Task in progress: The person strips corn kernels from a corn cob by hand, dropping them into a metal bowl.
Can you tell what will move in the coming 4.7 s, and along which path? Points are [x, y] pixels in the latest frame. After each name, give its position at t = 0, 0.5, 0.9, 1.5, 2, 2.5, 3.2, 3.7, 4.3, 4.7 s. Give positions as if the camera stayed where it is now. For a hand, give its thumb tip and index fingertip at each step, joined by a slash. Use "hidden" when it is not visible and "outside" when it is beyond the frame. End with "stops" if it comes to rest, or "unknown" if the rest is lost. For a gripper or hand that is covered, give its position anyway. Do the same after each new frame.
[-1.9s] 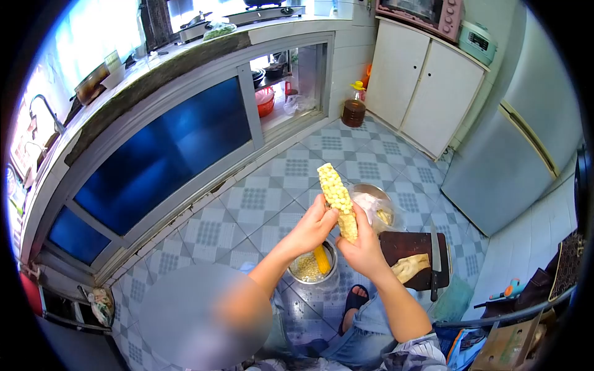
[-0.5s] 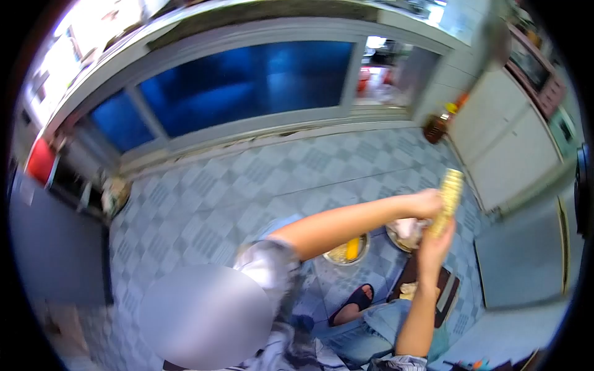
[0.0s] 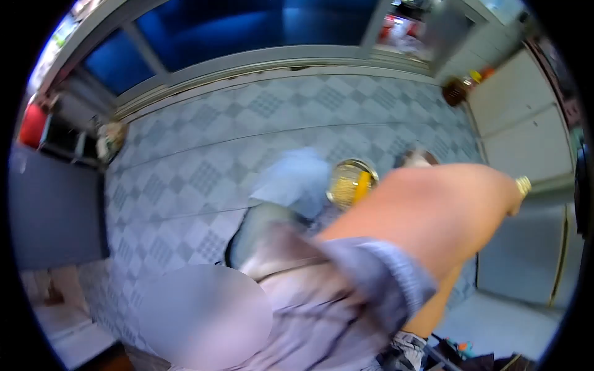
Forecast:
partly shelled pale yellow corn cob: [523, 188] [485, 189] [450, 167] [444, 161] [443, 166] [445, 166] stops
left hand: [468, 202]/[465, 198] [482, 187]/[473, 184] [449, 166]/[448, 168] [439, 160]/[443, 161] [438, 166]/[443, 166] [438, 171]/[445, 170] stops
right hand: [480, 197]/[501, 198] [459, 200]/[478, 193] [430, 196]/[456, 176] [426, 192]/[449, 169] [430, 200]/[455, 174] [429, 197]/[451, 174] [432, 199]/[460, 174] stops

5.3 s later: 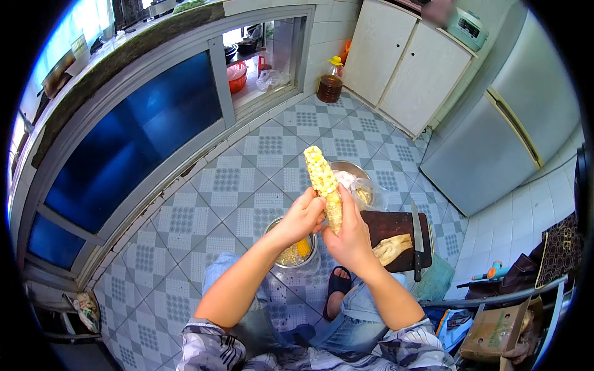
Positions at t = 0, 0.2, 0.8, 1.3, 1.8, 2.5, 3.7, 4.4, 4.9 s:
left hand: [325, 199]/[333, 200] [320, 200]/[328, 202] [322, 200]/[329, 203] [319, 194]/[331, 194] [317, 197]/[330, 193] [323, 197]/[329, 197] [310, 196]/[320, 201] [314, 201]/[323, 202] [314, 208]/[325, 201]
right hand: [331, 224]/[345, 184] [328, 227]/[342, 185] [332, 227]/[349, 183] [332, 228]/[348, 183] [331, 227]/[346, 181] [333, 228]/[346, 183] [331, 229]/[333, 189] [328, 231]/[340, 190] [324, 232]/[334, 193]

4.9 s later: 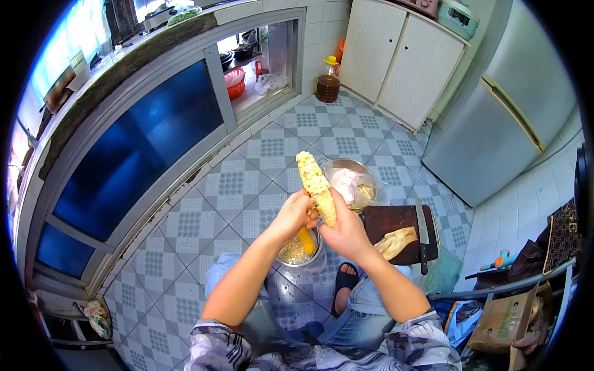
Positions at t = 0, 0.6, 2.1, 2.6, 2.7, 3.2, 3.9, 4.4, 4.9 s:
partly shelled pale yellow corn cob: [318, 188] [323, 192] [312, 189] [309, 190] [309, 188] [322, 182] [336, 192] [222, 124] [165, 164]
handful of corn kernels: [309, 212] [310, 203] [304, 198] [302, 202] [302, 202] [303, 208] hidden hidden hidden
left hand: [312, 202]/[323, 195] [309, 186]/[323, 191] [294, 182]/[307, 187] [294, 185]/[309, 187] [293, 184]/[307, 186] [300, 190]/[307, 197] [302, 221]/[304, 228] [380, 246]/[376, 252] [287, 204]/[282, 208]
right hand: [323, 224]/[331, 187] [325, 221]/[319, 196] [310, 212]/[304, 197] [308, 217]/[302, 201] [309, 215]/[303, 199] [325, 203]/[316, 192] [329, 214]/[328, 200] [210, 187]/[227, 127] [161, 208]/[172, 190]

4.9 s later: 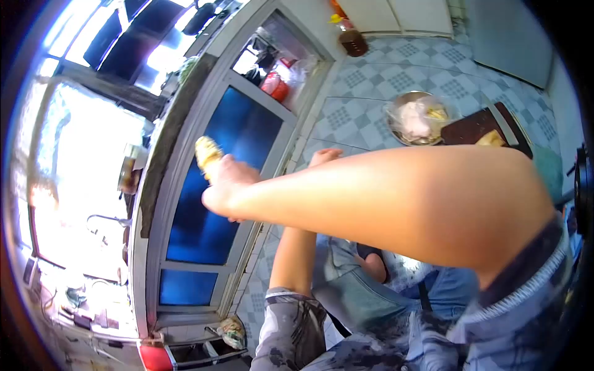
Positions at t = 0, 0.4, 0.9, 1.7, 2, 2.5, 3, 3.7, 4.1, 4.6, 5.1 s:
partly shelled pale yellow corn cob: [213, 165] [311, 120] [335, 124] [349, 124] [349, 121] [345, 121] [348, 121] [351, 120] [351, 122] stops
left hand: [347, 155]/[347, 161] [316, 136]/[331, 134] [324, 127]/[334, 121] [340, 130]/[342, 124] [342, 133]/[344, 118] [336, 123]/[342, 120] [339, 123]/[342, 118] [344, 135]/[351, 117] [348, 126]/[352, 120] [349, 133]/[350, 129] [344, 128]/[353, 123]
right hand: [220, 194]/[229, 181] [318, 151]/[315, 128] [349, 157]/[345, 134] [367, 153]/[356, 127] [366, 149]/[359, 123] [365, 151]/[358, 125] [369, 152]/[365, 121] [365, 152]/[359, 127] [370, 150]/[363, 112] [372, 155]/[361, 113] [374, 154]/[365, 113]

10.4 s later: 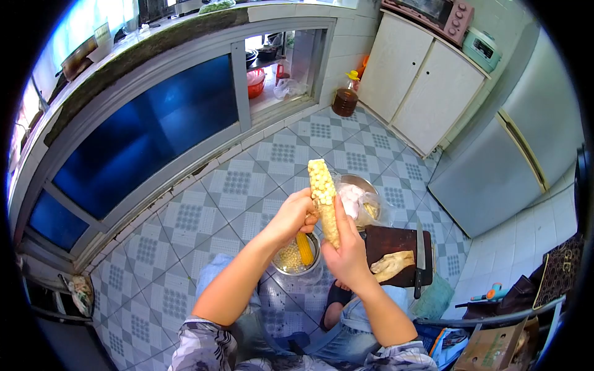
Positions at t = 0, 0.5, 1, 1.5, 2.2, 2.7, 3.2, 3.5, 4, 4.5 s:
partly shelled pale yellow corn cob: [326, 201] [330, 202] [325, 203] [332, 200] [341, 198] [372, 201] [369, 202] [363, 204] [336, 208] [336, 208]
handful of corn kernels: hidden [313, 213] [314, 210] [316, 207] [294, 243] [287, 254] hidden hidden hidden hidden
left hand: [314, 202]/[326, 197] [317, 194]/[328, 199] [312, 195]/[319, 198] [316, 190]/[327, 192] [309, 202]/[313, 204] [285, 240]/[290, 245] [283, 242]/[289, 243] [282, 230]/[288, 233] [334, 203]/[333, 211] [332, 213]/[333, 197]
right hand: [329, 241]/[341, 196] [329, 240]/[344, 197] [326, 241]/[341, 198] [327, 242]/[342, 199] [334, 238]/[351, 199] [364, 235]/[380, 201] [360, 236]/[377, 200] [355, 237]/[368, 204] [338, 242]/[350, 207] [334, 244]/[348, 203]

